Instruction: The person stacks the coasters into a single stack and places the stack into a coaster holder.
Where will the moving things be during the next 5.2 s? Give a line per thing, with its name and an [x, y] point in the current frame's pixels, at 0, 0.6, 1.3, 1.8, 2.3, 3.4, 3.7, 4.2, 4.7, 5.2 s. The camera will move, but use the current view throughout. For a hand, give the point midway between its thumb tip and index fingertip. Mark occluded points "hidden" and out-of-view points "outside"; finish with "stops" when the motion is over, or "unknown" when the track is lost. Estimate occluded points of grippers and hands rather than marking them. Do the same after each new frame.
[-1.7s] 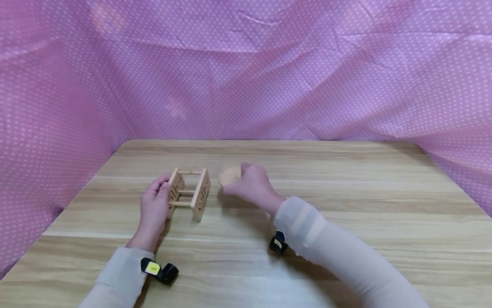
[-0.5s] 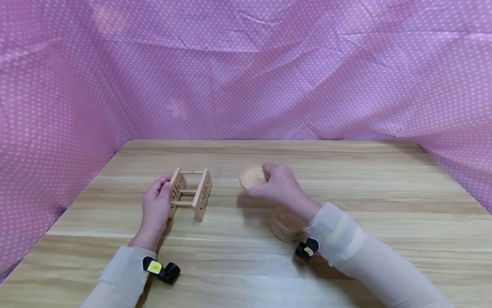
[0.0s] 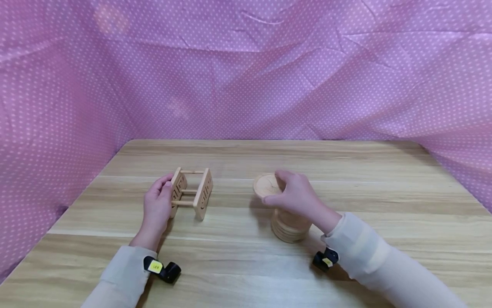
round wooden coaster: [268, 186] [285, 197] [295, 209] stops
stack of round wooden coasters: [290, 224] [290, 224] [290, 224] [290, 224] [290, 224] [290, 224] [303, 218] stops
left hand: [169, 177] [168, 177] [169, 178] [169, 178] [168, 177] [271, 205] [287, 211] [296, 221] stops
right hand: [266, 188] [283, 197] [296, 218] [292, 218] [294, 209] [298, 217] [295, 219] [292, 222] stops

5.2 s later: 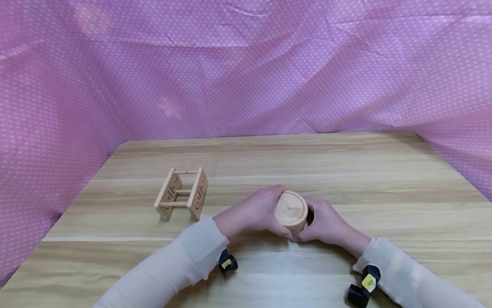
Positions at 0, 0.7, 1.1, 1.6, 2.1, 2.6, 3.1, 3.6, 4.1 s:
round wooden coaster: [290, 208] [281, 208] [273, 206] [265, 206] [259, 206] [258, 206] [254, 208] [238, 197] [208, 187]
stack of round wooden coasters: [290, 213] [284, 212] [280, 210] [274, 207] [272, 206] [270, 205] [267, 207] [252, 196] [224, 186]
left hand: [287, 216] [281, 212] [277, 209] [269, 207] [265, 207] [264, 209] [261, 211] [245, 202] [220, 191]
right hand: [286, 218] [285, 214] [286, 208] [279, 208] [271, 206] [268, 204] [264, 204] [250, 194] [222, 188]

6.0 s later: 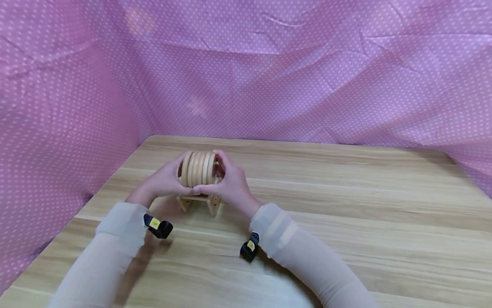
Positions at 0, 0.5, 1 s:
stack of round wooden coasters: [198, 169] [198, 172] [202, 179]

